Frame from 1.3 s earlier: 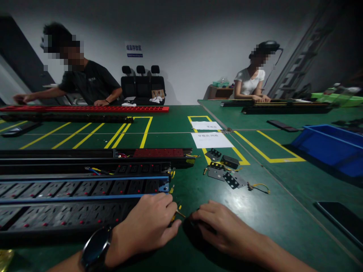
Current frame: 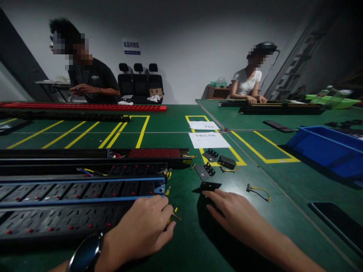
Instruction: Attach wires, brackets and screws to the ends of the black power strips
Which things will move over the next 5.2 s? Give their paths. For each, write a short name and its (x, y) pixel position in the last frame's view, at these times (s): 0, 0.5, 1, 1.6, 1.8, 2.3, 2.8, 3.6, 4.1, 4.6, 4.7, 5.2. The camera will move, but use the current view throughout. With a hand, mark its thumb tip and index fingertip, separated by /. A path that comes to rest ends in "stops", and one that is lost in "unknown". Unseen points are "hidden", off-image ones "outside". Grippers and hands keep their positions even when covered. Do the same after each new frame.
black metal bracket with green sticker: (210, 187) (197, 207) (192, 202) (193, 203) (194, 203) (203, 208) (203, 211) (192, 213) (195, 218) (184, 223) (184, 223) (181, 224)
right hand: (211, 204)/(202, 195) (210, 228)/(192, 222) (209, 220)/(193, 213) (208, 212)/(202, 213) (207, 213)/(205, 215) (210, 213)/(211, 222) (208, 220)/(216, 232) (208, 230)/(209, 235) (210, 234)/(212, 240) (209, 246)/(194, 238) (210, 246)/(194, 239) (207, 246)/(187, 233)

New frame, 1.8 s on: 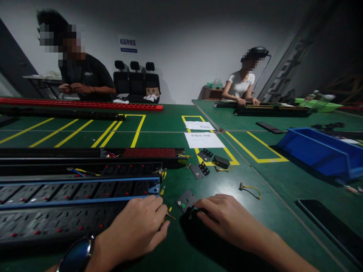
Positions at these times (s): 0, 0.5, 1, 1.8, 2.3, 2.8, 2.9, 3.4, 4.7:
black metal bracket with green sticker: (188, 202) (197, 207) (196, 210) (186, 213) (188, 218) (178, 223) (178, 223) (175, 224) (171, 221)
left hand: (163, 219)/(162, 223) (163, 219)/(162, 224) (162, 219)/(161, 223) (164, 219)/(161, 224) (164, 220)/(161, 223) (165, 218)/(161, 225) (165, 218)/(161, 225) (164, 217)/(161, 225) (173, 238)/(160, 226)
right hand: (201, 212)/(198, 214) (204, 212)/(204, 221) (201, 219)/(209, 231) (202, 229)/(202, 234) (203, 233)/(205, 239) (202, 245)/(188, 237) (203, 245)/(188, 238) (200, 245)/(181, 232) (193, 243)/(174, 222)

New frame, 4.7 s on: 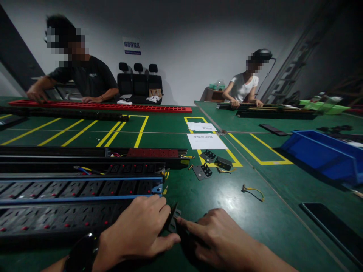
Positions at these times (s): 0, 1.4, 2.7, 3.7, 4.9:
black slotted metal bracket: (202, 172) (202, 172) (202, 172) (201, 170) (208, 197)
left hand: (175, 237)/(163, 224) (171, 223)/(165, 223) stops
right hand: (195, 242)/(176, 221) (195, 243)/(178, 226) (193, 240)/(178, 227) (199, 197)/(196, 177) (213, 181)/(211, 173)

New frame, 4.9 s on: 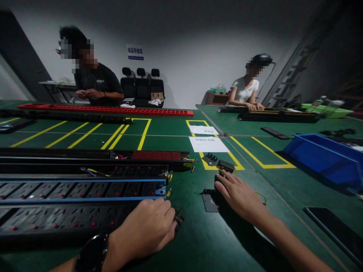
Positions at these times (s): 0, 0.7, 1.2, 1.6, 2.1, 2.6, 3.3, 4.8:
short yellow wire with ring terminals: (223, 173) (213, 181) (213, 182) (214, 182) (213, 179) (205, 188) (210, 181) (221, 180)
left hand: (173, 223)/(169, 225) (173, 223)/(168, 225) (173, 222)/(168, 226) (173, 223)/(168, 226) (174, 223)/(168, 226) (172, 222)/(169, 225) (173, 222)/(170, 227) (168, 217)/(167, 218)
right hand: (216, 183)/(214, 176) (219, 181)/(209, 174) (220, 184)/(215, 184) (222, 178)/(215, 177) (221, 180)/(214, 176) (218, 192)/(208, 191) (222, 185)/(212, 185) (204, 213)/(204, 212)

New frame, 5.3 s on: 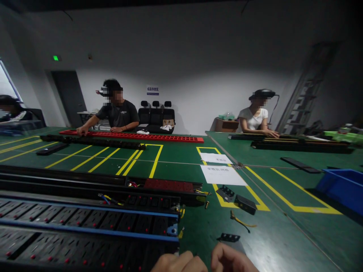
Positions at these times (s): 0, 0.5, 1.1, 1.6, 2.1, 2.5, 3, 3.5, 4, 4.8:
ground wire with brass screw: (181, 233) (196, 236) (178, 225) (177, 224) (177, 224) (178, 225) (180, 226) (183, 228) (185, 229) (186, 229)

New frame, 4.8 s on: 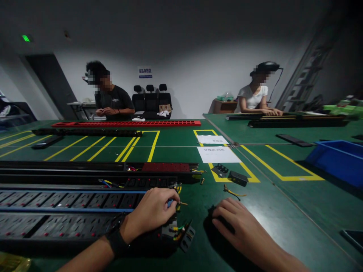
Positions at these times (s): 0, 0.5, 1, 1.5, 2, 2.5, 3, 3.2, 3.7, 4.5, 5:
black slotted metal bracket: (219, 211) (220, 207) (217, 206) (214, 206) (209, 210) (208, 206) (207, 206) (207, 206) (208, 206) (202, 206) (193, 208)
right hand: (214, 220)/(213, 223) (223, 207)/(220, 207) (219, 212)/(217, 218) (216, 220)/(212, 224) (214, 221)/(206, 220) (213, 226)/(202, 215) (216, 223)/(202, 214) (216, 223)/(202, 214) (216, 223)/(202, 215) (211, 224)/(198, 213) (208, 225)/(192, 216)

